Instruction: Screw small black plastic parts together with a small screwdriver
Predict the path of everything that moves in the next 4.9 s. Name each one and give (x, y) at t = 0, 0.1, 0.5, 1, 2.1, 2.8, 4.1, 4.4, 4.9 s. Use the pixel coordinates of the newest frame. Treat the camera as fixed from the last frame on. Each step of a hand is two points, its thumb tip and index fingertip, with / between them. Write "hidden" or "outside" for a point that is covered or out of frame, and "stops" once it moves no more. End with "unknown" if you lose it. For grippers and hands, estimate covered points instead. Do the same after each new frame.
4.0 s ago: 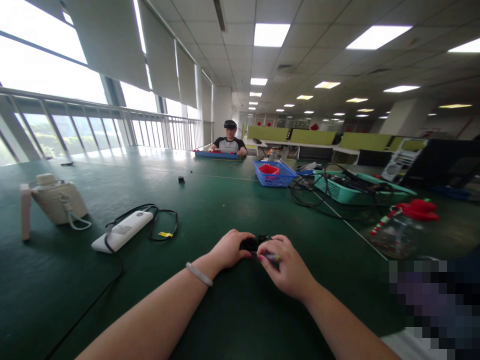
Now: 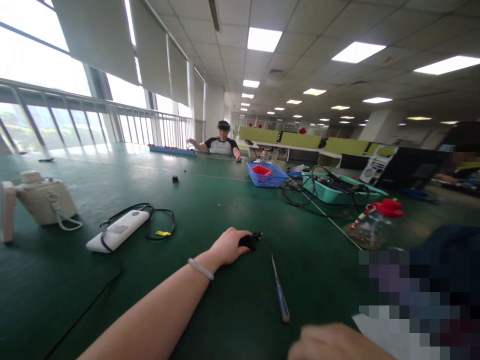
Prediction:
small screwdriver: (281, 293) (280, 287) (278, 265) (276, 236) (268, 237) (280, 230) (285, 234) (282, 235) (281, 235)
black plastic housing block: (250, 243) (249, 243) (249, 242) (247, 243) (246, 242) (248, 245) (206, 311) (159, 311) (152, 300)
small black plastic insert: (257, 236) (257, 236) (257, 236) (257, 236) (257, 236) (257, 236) hidden hidden (135, 273)
flat black plastic cover frame: hidden hidden hidden hidden hidden (240, 239) hidden hidden (129, 304)
left hand: (249, 250)/(253, 235) (249, 251)/(252, 235) (249, 250)/(252, 235) (249, 250)/(252, 235) (251, 249)/(254, 235) (237, 237)/(243, 234) (208, 317)/(222, 305) (157, 312)/(177, 301) (136, 278)/(143, 261)

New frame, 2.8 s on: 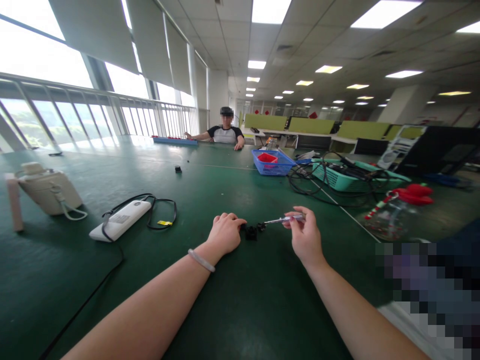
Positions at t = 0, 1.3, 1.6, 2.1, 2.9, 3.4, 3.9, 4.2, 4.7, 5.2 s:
black plastic housing block: (251, 234) (205, 300) (158, 299) (150, 289) (150, 289) (150, 289) (150, 289) (156, 290) (154, 290) (153, 286)
small black plastic insert: (261, 227) hidden hidden (132, 263) hidden hidden hidden hidden hidden hidden
flat black plastic cover frame: (242, 228) hidden hidden (127, 292) (130, 288) (132, 286) (133, 273) (149, 282) stops
left hand: (239, 226)/(246, 224) (207, 306)/(221, 295) (156, 300)/(176, 289) (132, 267)/(141, 251) (141, 281)/(155, 266) (127, 290)/(144, 262) (126, 283)/(141, 256) (148, 294)/(168, 273) (138, 294)/(161, 273) (145, 294)/(161, 266)

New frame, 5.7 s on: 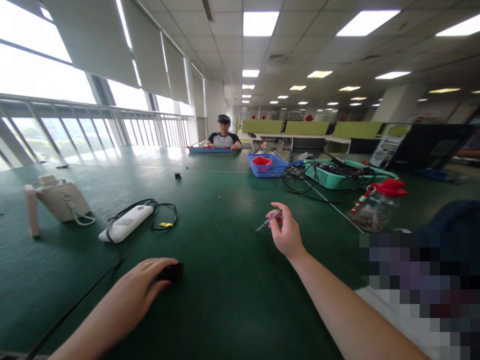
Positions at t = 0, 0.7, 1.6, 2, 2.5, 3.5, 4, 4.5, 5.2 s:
small screwdriver: (269, 221) (264, 232) (254, 237) (250, 242) (251, 242) (253, 238) (254, 233) (256, 232) (259, 227)
black plastic housing block: (172, 273) (236, 209) (240, 222) stops
flat black plastic cover frame: (170, 270) (235, 207) hidden hidden hidden hidden hidden hidden hidden
left hand: (169, 282)/(180, 265) (237, 212)/(240, 205) (242, 227)/(244, 214) (241, 227)/(245, 217) (242, 227)/(245, 217) (242, 227)/(244, 215) stops
right hand: (270, 218)/(269, 206) (257, 224)/(261, 239) (245, 238)/(248, 243) (242, 247)/(244, 246) (245, 245)/(244, 245) (247, 240)/(244, 242) (248, 235)/(245, 237) (250, 233)/(246, 233) (253, 228)/(250, 227)

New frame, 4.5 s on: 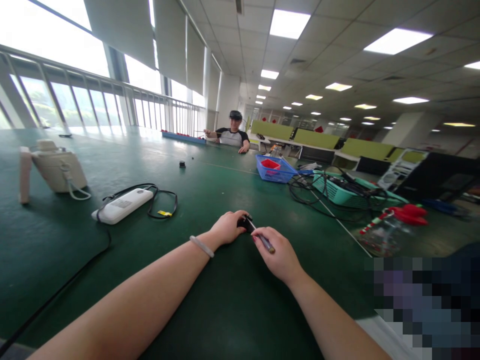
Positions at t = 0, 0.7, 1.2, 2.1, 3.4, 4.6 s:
small screwdriver: (263, 238) (266, 233) (269, 231) (275, 233) (276, 235) (273, 231)
left hand: (244, 229)/(248, 215) (245, 230)/(249, 214) (247, 233)/(250, 217) (247, 233)/(252, 222) (247, 236)/(252, 221) (251, 238)/(253, 224)
right hand: (255, 238)/(251, 237) (260, 233)/(256, 232) (262, 230)/(259, 231) (269, 224)/(264, 234) (268, 227)/(269, 236) (267, 227)/(264, 234)

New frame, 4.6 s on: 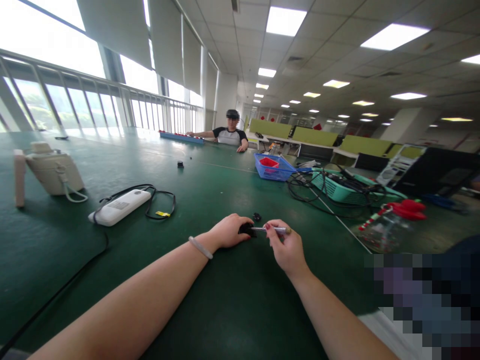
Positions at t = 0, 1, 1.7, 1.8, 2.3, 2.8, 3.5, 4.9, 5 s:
small screwdriver: (271, 229) (280, 221) (273, 223) (273, 223) (272, 225) (280, 221) (277, 221) stops
black plastic housing block: (246, 230) (246, 229) (246, 229) (246, 229) (248, 228) (250, 230) (251, 231) (134, 271) (136, 270)
small black plastic insert: (257, 217) (256, 217) (254, 219) (254, 219) hidden hidden hidden (151, 262) (153, 262)
left hand: (250, 237)/(252, 223) (236, 217)/(246, 210) (246, 219)/(240, 219) (247, 219)/(239, 219) (255, 228)/(249, 213) (255, 239)/(257, 223) (257, 237)/(258, 225) (150, 273)/(157, 256) (151, 272)/(157, 257)
right hand: (265, 226)/(263, 232) (278, 218)/(276, 218) (274, 220)/(269, 219) (275, 220)/(269, 219) (275, 219)/(269, 222) (287, 217)/(279, 218) (280, 217)/(273, 217) stops

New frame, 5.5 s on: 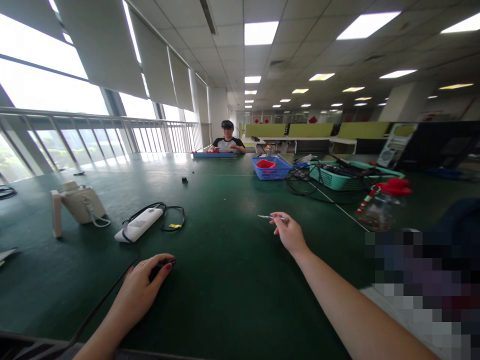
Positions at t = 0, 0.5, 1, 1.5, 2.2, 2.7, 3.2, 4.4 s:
black plastic housing block: (159, 270) (168, 284) (167, 288) (167, 288) (167, 288) (167, 288) (167, 288) (172, 292)
small black plastic insert: (169, 262) (178, 277) (144, 266) hidden hidden hidden hidden hidden
flat black plastic cover frame: hidden hidden (145, 294) (145, 294) (145, 294) (145, 294) (144, 288) (169, 289)
left hand: (171, 265)/(174, 258) (175, 280)/(182, 269) (144, 269)/(149, 257) (158, 280)/(167, 263) (168, 288)/(176, 271) (155, 299)/(162, 266) (140, 294)/(150, 273) (166, 297)/(183, 275)

